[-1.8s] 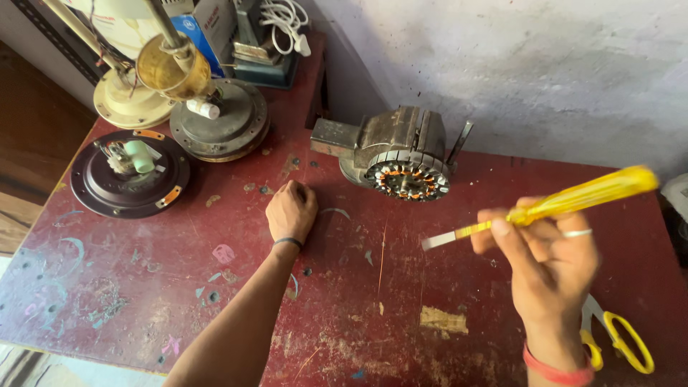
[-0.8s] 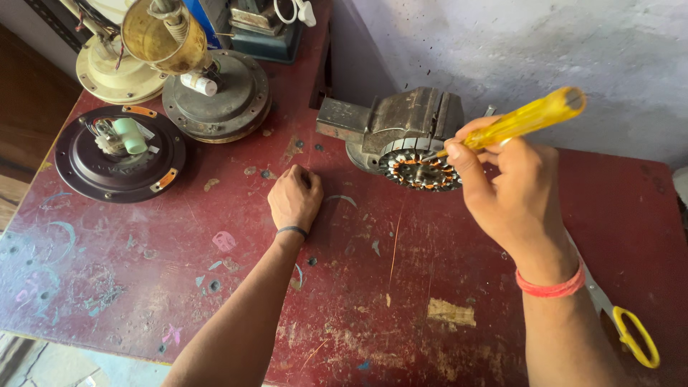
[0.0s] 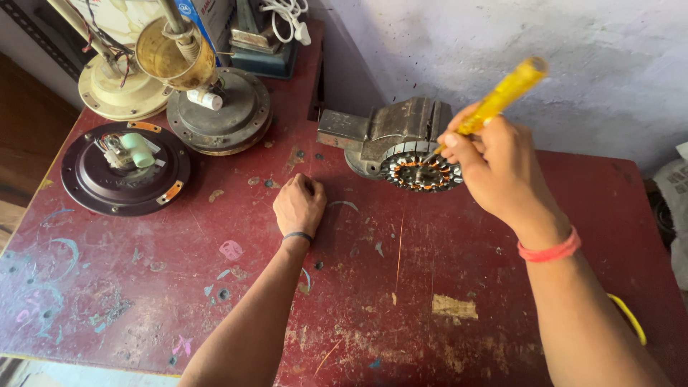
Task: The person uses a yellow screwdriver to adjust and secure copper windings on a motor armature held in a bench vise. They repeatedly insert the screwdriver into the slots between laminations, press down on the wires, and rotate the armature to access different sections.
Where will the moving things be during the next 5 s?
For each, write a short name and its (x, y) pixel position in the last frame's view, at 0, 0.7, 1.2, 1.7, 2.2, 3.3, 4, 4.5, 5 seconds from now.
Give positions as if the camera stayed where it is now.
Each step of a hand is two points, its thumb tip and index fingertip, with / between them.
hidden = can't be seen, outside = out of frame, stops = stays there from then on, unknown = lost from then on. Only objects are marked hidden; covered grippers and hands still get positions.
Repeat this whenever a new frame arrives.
yellow screwdriver: (480, 115) (467, 101) (479, 124) (455, 118) (486, 130) (478, 126) (471, 291) (454, 293) (460, 297)
left hand: (314, 180)/(309, 188) (314, 181)/(309, 187) (315, 181)/(310, 188) (314, 182)/(310, 188) (314, 182)/(310, 189) (315, 184)/(309, 191) (379, 173)/(394, 186) (410, 198)/(421, 197) (442, 243)/(448, 237)
right hand: (450, 136)/(451, 131) (444, 128)/(443, 127) (454, 140)/(454, 136) (435, 140)/(441, 135) (457, 147)/(455, 145) (447, 148)/(445, 143) (462, 292)/(468, 295) (446, 290)/(457, 295) (435, 188)/(441, 163)

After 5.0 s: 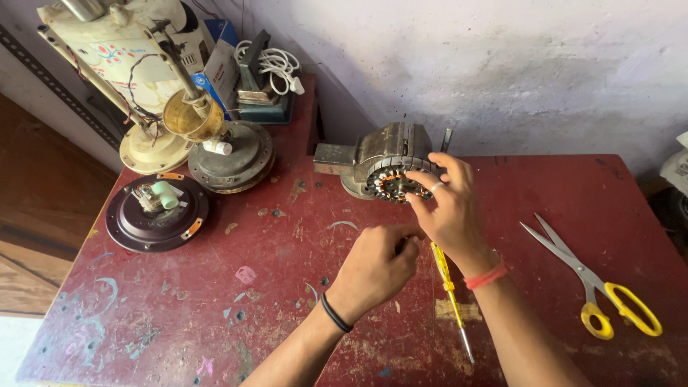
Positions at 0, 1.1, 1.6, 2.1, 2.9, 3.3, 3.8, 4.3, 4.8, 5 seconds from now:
thin copper wire: hidden (347, 289) (350, 290) (356, 289) (367, 282) (367, 288) (365, 288) hidden hidden hidden
left hand: (412, 242)/(421, 238) (387, 175)/(390, 193) (386, 161)/(391, 188) (389, 169)/(395, 191) (393, 187)/(397, 212) (395, 195)/(397, 219) (392, 199)/(394, 224) (394, 210)/(392, 239) (391, 216)/(388, 243) (390, 216)/(386, 246)
right hand: (410, 197)/(411, 174) (405, 181)/(409, 174) (404, 174)/(423, 159) (403, 170)/(404, 150) (402, 179)/(398, 162) (405, 182)/(400, 163) (404, 185)/(401, 164) (403, 185)/(402, 163) (406, 178)/(404, 165) (404, 178)/(402, 165)

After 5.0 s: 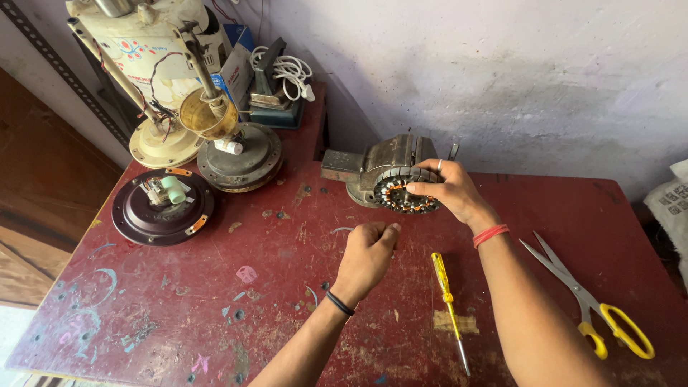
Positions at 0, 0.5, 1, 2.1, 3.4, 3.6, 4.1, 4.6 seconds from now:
thin copper wire: hidden hidden hidden hidden (401, 332) (393, 299) hidden hidden
left hand: (396, 224)/(390, 253) (384, 227)/(377, 256) (389, 256)/(374, 287) (378, 314)/(385, 313) (377, 255)/(388, 247) (386, 237)/(397, 238) (395, 346)/(418, 358) (376, 238)/(390, 241)
right hand: (411, 189)/(409, 176) (417, 186)/(411, 175) (418, 187)/(428, 163) (404, 283)/(400, 281) (391, 303)/(387, 304) (373, 352)/(371, 349) (405, 225)/(397, 227) (375, 350)/(372, 348)

